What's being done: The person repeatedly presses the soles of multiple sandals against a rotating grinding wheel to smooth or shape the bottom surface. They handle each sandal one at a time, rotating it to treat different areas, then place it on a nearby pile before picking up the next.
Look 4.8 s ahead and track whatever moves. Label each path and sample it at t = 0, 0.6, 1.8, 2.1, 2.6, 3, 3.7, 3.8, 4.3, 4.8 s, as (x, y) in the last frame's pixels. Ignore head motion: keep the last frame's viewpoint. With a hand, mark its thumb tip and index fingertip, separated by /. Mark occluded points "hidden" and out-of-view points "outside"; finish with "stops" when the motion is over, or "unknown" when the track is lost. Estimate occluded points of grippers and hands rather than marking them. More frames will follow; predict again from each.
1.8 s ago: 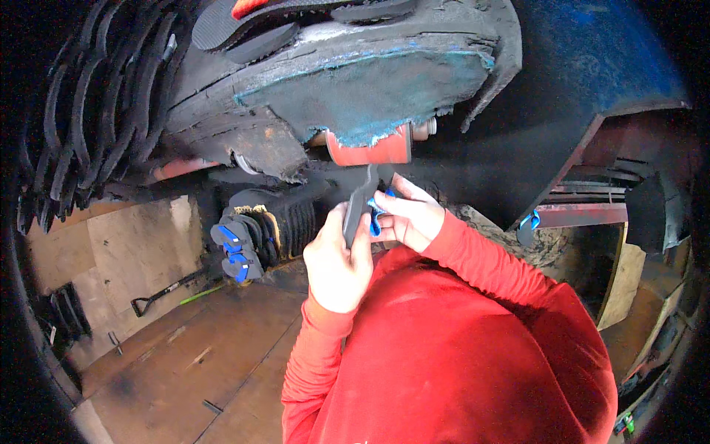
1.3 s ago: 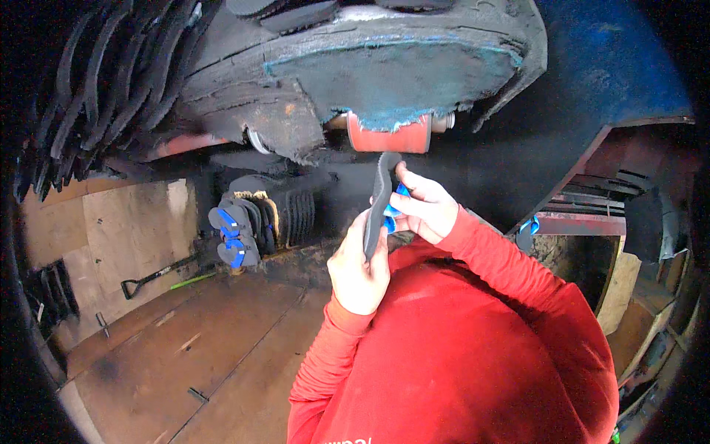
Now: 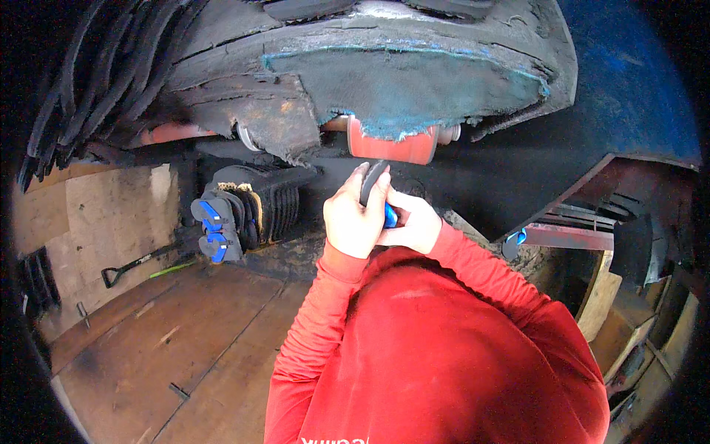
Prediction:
black flip-flop with light blue strap: (378, 194) (377, 192) (386, 192) (393, 188) (414, 264) (532, 259) (519, 242) stops
black flip-flop with dark blue strap: (219, 246) (219, 246) (219, 246) (219, 246) (219, 246) (219, 246) (219, 246) (219, 246) (224, 244) (305, 258)
left hand: (381, 178)/(372, 165) (386, 182)/(375, 169) (383, 175)/(376, 167) (394, 166)/(381, 170) (363, 235)/(365, 215) (377, 244)/(386, 235) (296, 251)/(293, 244) (274, 244)/(275, 243) (238, 244)/(254, 231) (298, 247)/(293, 244)
right hand: (374, 238)/(366, 189) (381, 235)/(377, 188) (375, 226)/(376, 184) (380, 222)/(378, 181) (412, 268)/(416, 229) (526, 260)/(534, 251) (523, 237)/(530, 228) (520, 250)/(528, 242) (503, 258)/(504, 251) (364, 261)/(360, 223)

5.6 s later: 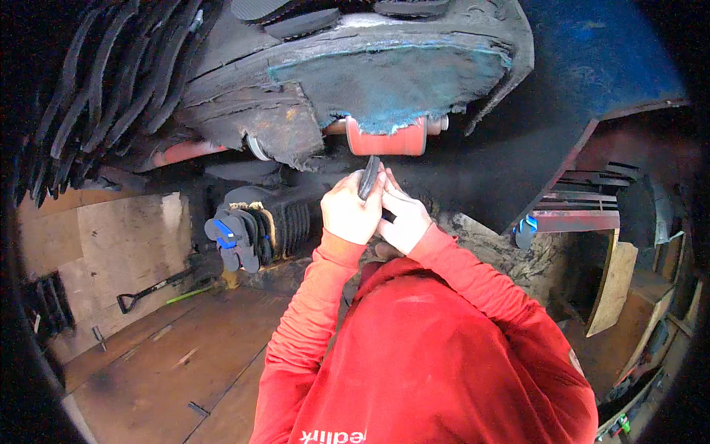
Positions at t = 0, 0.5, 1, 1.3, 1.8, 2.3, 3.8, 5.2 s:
black flip-flop with dark blue strap: (371, 183) (371, 183) (382, 175) (378, 187) (373, 200) (381, 185) (380, 199) (381, 186)
left hand: (381, 177)/(372, 175) (379, 179)/(372, 172) (389, 170)/(375, 178) (387, 189)/(374, 173) (362, 225)/(351, 193) (375, 204)/(365, 172) (401, 183)/(396, 162) (377, 201)/(368, 182)
right hand: (370, 219)/(368, 178) (376, 218)/(372, 179) (381, 211)/(376, 178) (383, 214)/(376, 189) (391, 174)/(375, 169) (391, 168)/(378, 177) (386, 206)/(375, 167) (406, 186)/(407, 163)

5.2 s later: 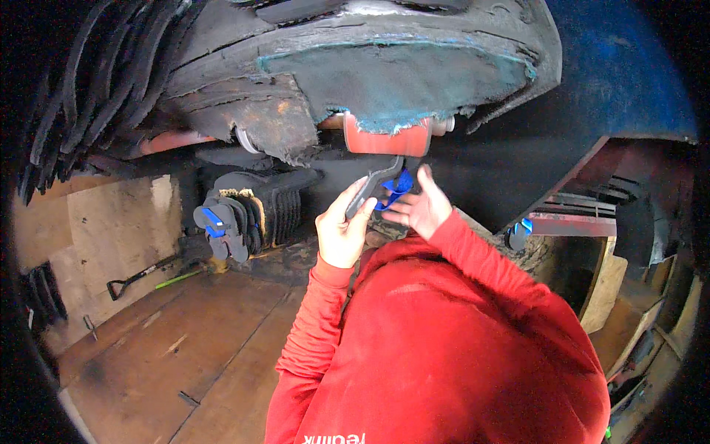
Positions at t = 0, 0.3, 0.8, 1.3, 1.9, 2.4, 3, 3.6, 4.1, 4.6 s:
black flip-flop with dark blue strap: (378, 188) (367, 178) (364, 183) (375, 227) (388, 179) (397, 193) (382, 207) (374, 214) (372, 215) (383, 213)
left hand: (373, 199)/(364, 179) (376, 181)/(365, 174) (366, 192)/(354, 183) (371, 270)/(364, 249) (384, 178)/(376, 172) (405, 218)/(405, 216) (381, 251)/(369, 216) (364, 266)/(360, 226) (380, 191)/(373, 168) (386, 198)/(377, 161)
right hand: (403, 183)/(405, 158) (388, 166)/(385, 154) (382, 172)/(377, 170) (389, 221)/(375, 183) (279, 208)/(262, 168) (330, 190)/(326, 143) (388, 204)/(390, 164) (385, 205)/(390, 163) (371, 239)/(383, 166) (384, 226)/(379, 165)

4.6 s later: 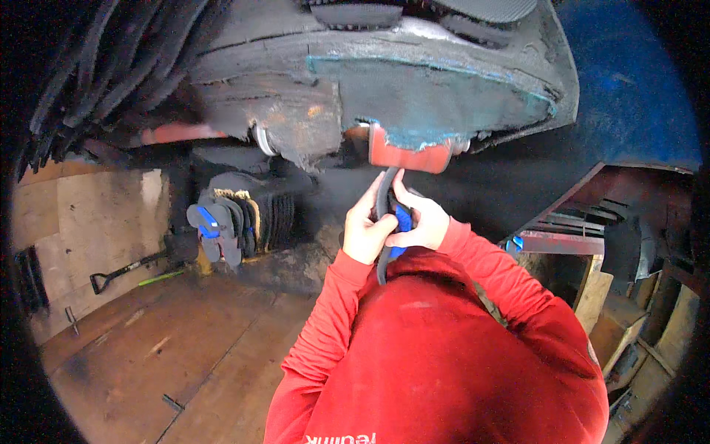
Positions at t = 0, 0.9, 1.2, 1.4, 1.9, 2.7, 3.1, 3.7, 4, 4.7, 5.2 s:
black flip-flop with dark blue strap: (389, 224) (392, 208) (401, 220) (389, 197) (394, 204) (304, 270) outside outside outside stops
black flip-flop with dark blue strap: (207, 220) (207, 220) (207, 220) (207, 220) (207, 220) (207, 220) (207, 220) (207, 220) (207, 220) (204, 219) (298, 262)
left hand: (394, 210)/(387, 173) (394, 188)/(388, 175) (404, 173)/(396, 167) (392, 198)/(385, 174) (398, 177)/(384, 180) (254, 243)/(250, 244) (255, 83)/(224, 20) outside (241, 214)/(240, 207) (200, 240)/(203, 234) (300, 262)/(293, 254)
right hand: (389, 238)/(388, 178) (391, 242)/(383, 196) (398, 224)/(388, 178) (397, 228)/(387, 193) (384, 236)/(380, 195) (358, 315)/(344, 273) (423, 293)/(428, 258) (443, 265)/(444, 236) (475, 272)/(478, 260) (464, 303)/(468, 294) (402, 279)/(413, 245)

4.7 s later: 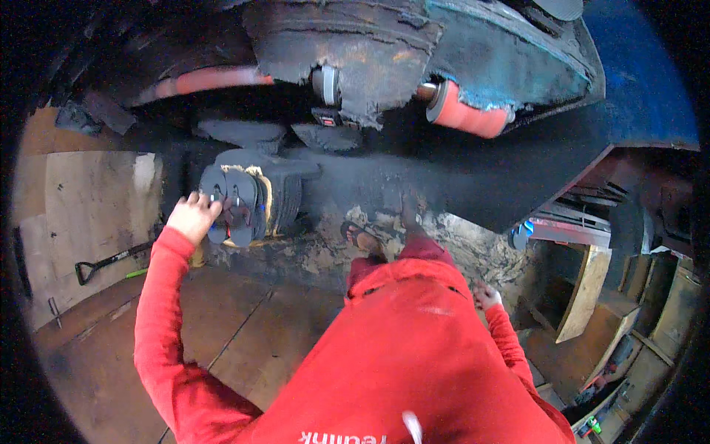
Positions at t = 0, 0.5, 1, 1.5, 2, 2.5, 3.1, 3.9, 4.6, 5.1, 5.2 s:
black flip-flop with dark blue strap: (214, 191) (325, 236) (422, 159) (423, 160) (416, 172) (417, 159) (425, 180) (417, 194) (417, 204) (425, 169) (425, 163)
left hand: (207, 215)/(211, 208) (328, 236)/(319, 229) (436, 153)/(425, 147) (445, 153)/(430, 147) (416, 178)/(413, 154) (438, 157)/(428, 136) (434, 203)/(430, 169) (440, 155)/(426, 157) (435, 176)/(422, 157) (445, 168)/(429, 150) (446, 158)/(427, 146)
right hand: (475, 289)/(477, 282) (429, 257)/(440, 222) (417, 190)/(423, 159) (425, 189)/(421, 162) (438, 165)/(419, 144) (433, 145)/(415, 145) (434, 158)/(422, 144) (425, 193)/(412, 162) (434, 188)/(418, 158) (427, 187)/(434, 156) (413, 194)/(419, 163)

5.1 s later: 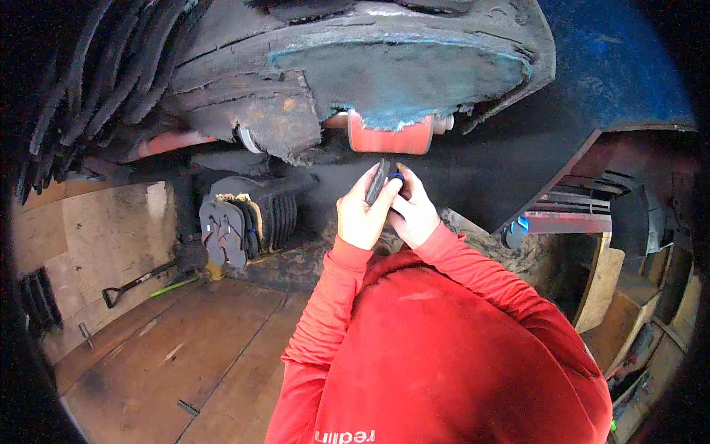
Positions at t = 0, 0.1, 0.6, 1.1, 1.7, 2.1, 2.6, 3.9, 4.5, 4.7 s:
black flip-flop with dark blue strap: (380, 186) (379, 181) (379, 185) (380, 210) (394, 176) (382, 178) (374, 182) (369, 202) (371, 213) (372, 222)
left hand: (394, 186)/(380, 168) (391, 177)/(375, 165) (391, 173)/(380, 167) (383, 177)/(365, 178) (394, 182)/(384, 159) (386, 168)/(374, 164) (372, 193)/(358, 173) (369, 216)/(360, 193) (389, 214)/(362, 169) (389, 210)/(363, 166)
right hand: (383, 205)/(390, 171) (373, 212)/(374, 181) (383, 220)/(379, 184) (380, 231)/(362, 196) (400, 194)/(394, 174) (384, 209)/(377, 181) (389, 206)/(376, 192) (382, 174)/(365, 175) (373, 208)/(369, 172) (380, 195)/(373, 170)

